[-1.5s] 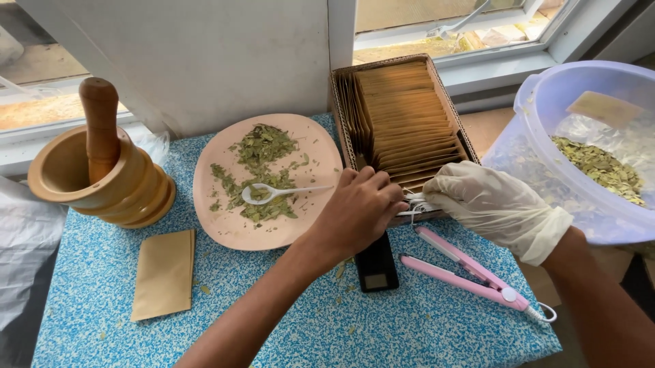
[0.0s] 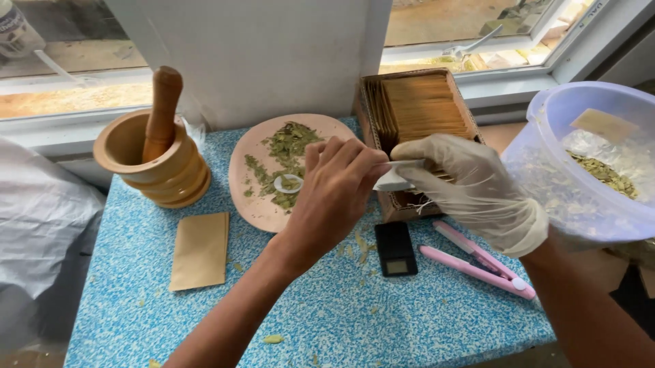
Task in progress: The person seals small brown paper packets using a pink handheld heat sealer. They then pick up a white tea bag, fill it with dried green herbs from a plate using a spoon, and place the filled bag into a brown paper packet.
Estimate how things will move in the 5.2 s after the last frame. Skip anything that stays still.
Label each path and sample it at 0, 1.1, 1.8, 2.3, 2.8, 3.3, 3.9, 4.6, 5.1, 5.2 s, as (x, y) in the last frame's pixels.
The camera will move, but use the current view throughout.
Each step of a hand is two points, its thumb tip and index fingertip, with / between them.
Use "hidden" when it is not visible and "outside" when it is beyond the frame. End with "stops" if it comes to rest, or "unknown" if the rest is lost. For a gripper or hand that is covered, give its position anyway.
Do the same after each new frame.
white tea bag: (395, 176) (319, 239) (316, 239) (316, 235) (314, 235) (315, 236) (311, 240) (315, 245) (318, 233) (324, 237)
left hand: (388, 168)/(384, 171) (317, 234)/(316, 236) (315, 232)/(316, 232) (314, 229)/(313, 230) (314, 232)/(314, 231) (313, 233)/(312, 226) (312, 237)/(310, 231) (314, 236)/(316, 229) (305, 227)/(308, 219) (310, 229)/(312, 221)
right hand: (398, 166)/(391, 154) (322, 235)/(320, 230) (321, 234)/(317, 225) (320, 235)/(316, 224) (320, 239)/(316, 231) (321, 236)/(317, 233) (326, 234)/(319, 236) (320, 237)/(321, 222) (328, 235)/(331, 231) (328, 233)/(333, 230)

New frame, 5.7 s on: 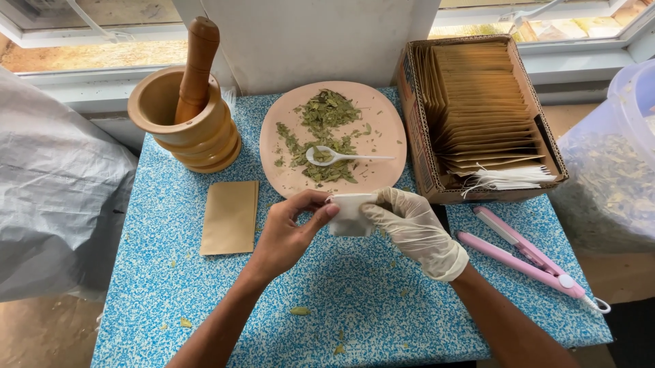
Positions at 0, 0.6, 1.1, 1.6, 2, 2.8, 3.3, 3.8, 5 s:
left hand: (335, 210)/(338, 203) (335, 211)/(337, 205) (337, 215)/(338, 211) (343, 219)/(344, 215) (332, 210)/(333, 208) (344, 221)/(345, 217) (337, 214)/(338, 211) (342, 219)/(341, 216) (350, 229)/(359, 226)
right hand: (358, 205)/(359, 207) (354, 213)/(357, 209) (354, 209)/(359, 207) (355, 212)/(363, 207) (348, 225)/(356, 185) (355, 211)/(354, 207) (357, 211)/(357, 205) (350, 216)/(359, 214) (349, 207)/(350, 194)

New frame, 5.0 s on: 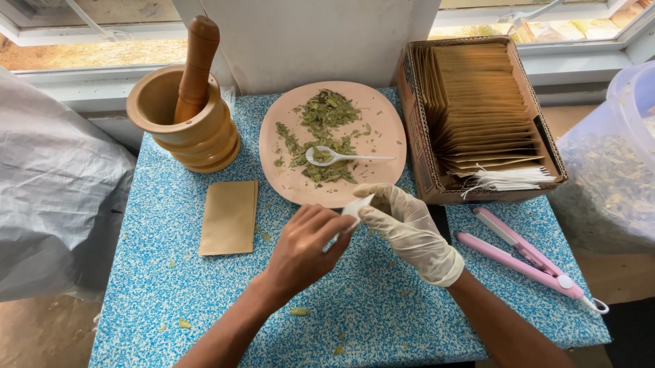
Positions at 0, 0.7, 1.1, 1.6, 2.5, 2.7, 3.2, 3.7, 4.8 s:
white tea bag: (354, 211) (350, 217) (344, 224) stops
left hand: (351, 229)/(360, 226) (353, 228)/(348, 208) (344, 214)/(343, 214) (342, 213)/(340, 211) (346, 221)/(343, 217) (348, 222)/(343, 217) (342, 216)/(345, 215) (345, 223)/(349, 212) (341, 215)/(340, 212)
right hand: (349, 207)/(350, 194) (358, 217)/(356, 180) (354, 213)/(355, 200) (351, 218)/(353, 202) (350, 224)/(357, 213) (350, 224)/(356, 217) (351, 222)/(361, 214) (352, 224)/(359, 214) (347, 220)/(350, 204)

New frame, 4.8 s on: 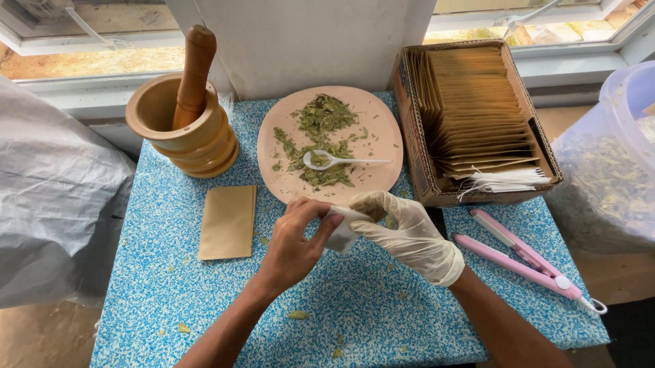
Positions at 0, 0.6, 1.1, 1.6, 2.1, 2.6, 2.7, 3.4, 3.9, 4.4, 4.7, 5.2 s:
white tea bag: (344, 228) (346, 231) (346, 226) (347, 232) (353, 245) (347, 221) (349, 220) (356, 227) (350, 238) (359, 226) (364, 226) (359, 239)
left hand: (339, 218)/(339, 215) (345, 222)/(341, 216) (333, 214)/(337, 213) (335, 218)/(340, 219) (329, 211)/(337, 210) (336, 217)/(338, 211) (334, 215)/(335, 209) (336, 212)/(337, 211) (333, 210)/(334, 209) (339, 221)/(346, 218) (340, 223)/(347, 219) (356, 237)/(345, 206)
right hand: (346, 224)/(348, 207) (349, 225)/(353, 222) (353, 217)/(348, 220) (349, 225)/(340, 203) (349, 233)/(345, 223) (353, 219)/(353, 209) (351, 223)/(354, 205) (355, 217)/(355, 215) (348, 229)/(345, 227) (358, 207)/(358, 200) (362, 210)/(361, 202) (349, 223)/(346, 216)

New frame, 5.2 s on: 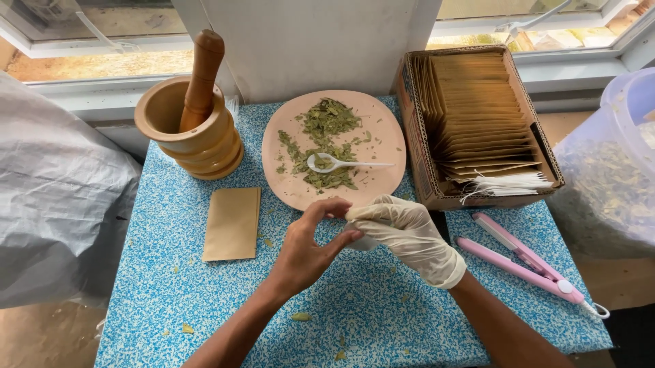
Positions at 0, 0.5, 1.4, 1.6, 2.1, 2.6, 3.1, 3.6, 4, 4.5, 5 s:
white tea bag: (361, 238) (359, 235) (360, 230) (359, 229) (364, 225) (357, 228) (358, 232) (356, 231) (357, 233) (347, 226) (348, 226)
left hand: (358, 237)/(347, 206) (350, 226)/(349, 219) (349, 226)/(353, 219) (348, 228)/(351, 220) (352, 229)/(351, 223) (352, 230)/(354, 221) (349, 230)/(354, 219) (347, 227)/(353, 220) (354, 234)/(353, 217) (339, 220)/(336, 214) (337, 218)/(335, 211)
right hand: (352, 222)/(348, 215) (357, 216)/(354, 210) (356, 214)/(355, 210) (357, 212)/(357, 208) (368, 204)/(366, 205) (351, 217)/(354, 219) (354, 214)/(355, 215) (355, 213)/(355, 213) (353, 213)/(355, 216) (351, 220)/(357, 208) (360, 209)/(361, 210)

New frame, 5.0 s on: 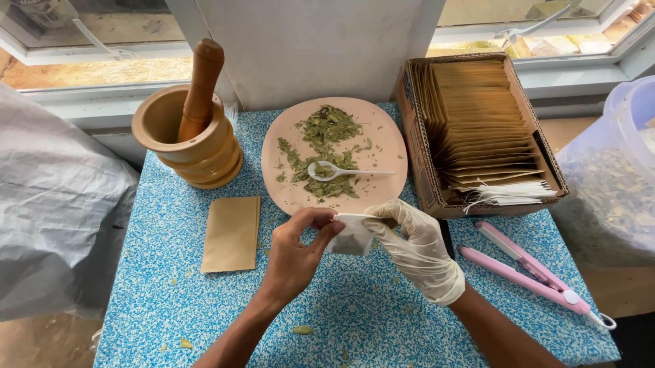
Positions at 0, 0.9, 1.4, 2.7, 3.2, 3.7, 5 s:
white tea bag: (351, 234) (351, 230) (351, 228) (361, 241) (362, 250) (359, 235) (352, 228)
left hand: (339, 226)/(337, 220) (342, 226)/(340, 220) (340, 227)/(338, 222) (355, 238)/(351, 232) (358, 243)/(358, 235) (359, 240)/(354, 217) (341, 229)/(341, 224)
right hand: (363, 218)/(364, 218) (358, 223)/(369, 227) (358, 224)/(366, 221) (356, 230)/(358, 226) (354, 233)/(355, 228) (362, 225)/(363, 220) (360, 223)/(361, 220)

